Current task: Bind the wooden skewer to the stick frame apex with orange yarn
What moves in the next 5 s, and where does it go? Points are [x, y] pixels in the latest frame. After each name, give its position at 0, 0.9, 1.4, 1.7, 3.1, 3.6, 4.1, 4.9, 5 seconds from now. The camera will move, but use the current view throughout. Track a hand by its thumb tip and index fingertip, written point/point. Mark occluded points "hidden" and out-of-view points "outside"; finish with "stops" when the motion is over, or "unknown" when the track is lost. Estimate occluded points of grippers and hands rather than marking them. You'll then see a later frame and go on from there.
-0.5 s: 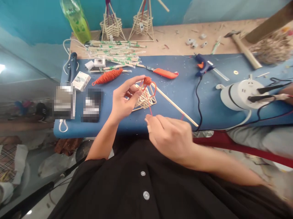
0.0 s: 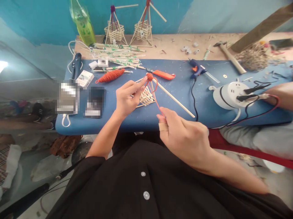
wooden stick pyramid frame with skewer handle: [146, 95] [150, 92] [150, 90] [149, 89] [151, 88] [152, 89] [149, 90] [142, 92] [142, 92]
left hand: [142, 86]/[149, 77] [143, 86]/[153, 78] [142, 86]/[152, 80] [142, 86]/[152, 82] [142, 86]/[152, 75] [142, 86]/[150, 77] [145, 87]/[146, 80] [146, 88]/[145, 84] [147, 88]/[146, 84]
right hand: [164, 115]/[157, 112] [182, 53]/[181, 56] [142, 74]/[142, 75] [135, 73]/[135, 74] [171, 79]/[173, 81] [161, 90]/[162, 92] [148, 99]/[149, 103] [144, 97]/[140, 95] [143, 97]/[138, 92]

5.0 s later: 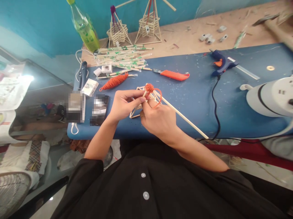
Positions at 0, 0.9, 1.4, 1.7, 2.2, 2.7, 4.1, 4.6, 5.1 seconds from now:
wooden stick pyramid frame with skewer handle: [144, 101] [145, 100] [143, 102] [144, 103] [142, 105] [144, 103] [150, 108] [152, 110] [152, 107]
orange yarn strand: [149, 88] [148, 88] [140, 85] [144, 86] [144, 90] [148, 88] [147, 90] [153, 91] [156, 91]
left hand: [148, 99]/[148, 94] [148, 98]/[141, 95] [136, 96]/[140, 97] [136, 95]/[142, 98] [132, 91]/[135, 94] [158, 81]/[150, 80] [144, 105]/[144, 111] [147, 103]/[159, 105] [149, 92]/[155, 83]
right hand: [146, 107]/[142, 99] [144, 107]/[141, 100] [177, 103]/[171, 105] [156, 83]/[151, 82] [147, 88]/[147, 94] [152, 90]/[150, 97] [156, 98]/[153, 103] [158, 94]/[151, 97] [159, 93]/[154, 97]

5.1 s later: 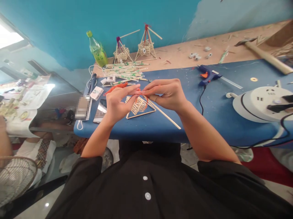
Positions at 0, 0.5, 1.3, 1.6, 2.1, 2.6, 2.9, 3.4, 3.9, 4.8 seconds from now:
left hand: [137, 94]/[140, 87] [136, 92]/[138, 81] [138, 92]/[138, 84] [138, 91]/[137, 83] [139, 91]/[139, 84] [138, 94]/[138, 84] [140, 93]/[137, 87] [134, 96]/[127, 91] [130, 102]/[130, 97] [133, 100]/[134, 103]
right hand: [144, 94]/[141, 98] [144, 97]/[142, 96] [144, 91]/[140, 93] [140, 93]/[143, 95] [141, 92]/[145, 90] [141, 93]/[145, 90] [142, 94]/[143, 92] [145, 88]/[149, 84] [144, 93]/[147, 87] [139, 83]/[144, 91]

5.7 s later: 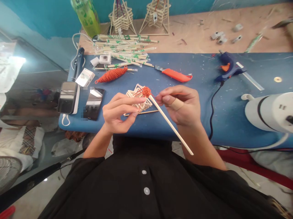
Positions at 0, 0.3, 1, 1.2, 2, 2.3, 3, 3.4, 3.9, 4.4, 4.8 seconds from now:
wooden stick pyramid frame with skewer handle: [141, 100] [139, 101] [140, 102] [142, 103] [140, 101] [140, 101] [143, 102] [145, 106] [144, 108] [142, 107] [144, 109]
orange yarn strand: [146, 92] [147, 94] [147, 94] [147, 94] [147, 92] [147, 92] [146, 89] [145, 89] [144, 90] [145, 96] [150, 98]
left hand: [138, 110]/[139, 113] [142, 109]/[144, 109] [150, 107]/[147, 106] [151, 107]/[145, 108] [152, 108]/[146, 104] [152, 107]/[147, 97] [146, 102]/[144, 102] [141, 101]/[139, 100] [129, 96]/[125, 95] [136, 99]/[131, 100] [147, 103]/[142, 102]
right hand: [159, 97]/[162, 95] [146, 113]/[148, 109] [143, 117]/[147, 121] [149, 111]/[150, 114] [149, 107]/[146, 106] [148, 104]/[146, 107] [142, 112]/[149, 101] [161, 100]/[158, 98] [178, 82]/[174, 92] [166, 82]/[169, 90] [163, 97]/[170, 94]

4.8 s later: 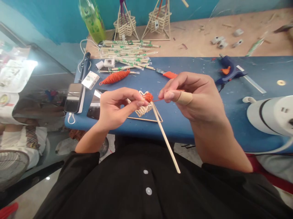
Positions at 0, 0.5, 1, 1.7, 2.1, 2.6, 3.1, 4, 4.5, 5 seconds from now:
wooden stick pyramid frame with skewer handle: [143, 108] [148, 115] [149, 114] [147, 111] [146, 111] [143, 108] [150, 109] [144, 112] [146, 113] [151, 113]
orange yarn strand: [149, 97] [157, 98] [156, 99] [153, 98] [148, 96] [149, 97] [154, 100] [151, 101] [151, 100] [157, 92]
left hand: [146, 102]/[142, 102] [159, 97]/[158, 86] [160, 100]/[148, 62] [152, 99]/[141, 87] [154, 104]/[144, 87] [132, 113]/[135, 107] [140, 104]/[137, 116] [131, 120]/[123, 113] [145, 120]/[140, 103] [136, 108]/[138, 79]
right hand: [160, 97]/[168, 95] [157, 106]/[162, 97] [154, 97]/[157, 102] [151, 104]/[154, 106] [148, 100]/[152, 100] [158, 100]/[157, 98] [172, 83]/[170, 97] [157, 111]/[153, 97] [148, 108]/[143, 99] [144, 98]/[158, 93]

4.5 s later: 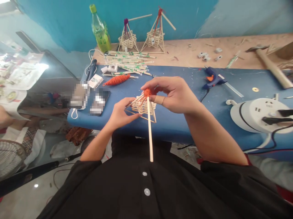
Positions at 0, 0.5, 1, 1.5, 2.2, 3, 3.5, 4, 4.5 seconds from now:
orange yarn strand: [147, 92] [152, 87] [150, 89] [149, 90] [150, 90] [150, 91] [150, 91] [151, 90] [149, 88]
left hand: [142, 115]/[139, 100] [135, 103]/[138, 80] [152, 117]/[140, 93] [147, 117]/[141, 96] [146, 115]/[142, 94] [147, 116]/[144, 93] [147, 115]/[142, 94] [148, 119]/[140, 91] [134, 110]/[136, 109]
right hand: [144, 98]/[141, 92] [141, 90]/[153, 88] [148, 113]/[150, 95] [151, 114]/[152, 102] [150, 114]/[155, 104] [156, 111]/[153, 89] [153, 116]/[155, 93] [144, 119]/[154, 94] [151, 115]/[153, 106]

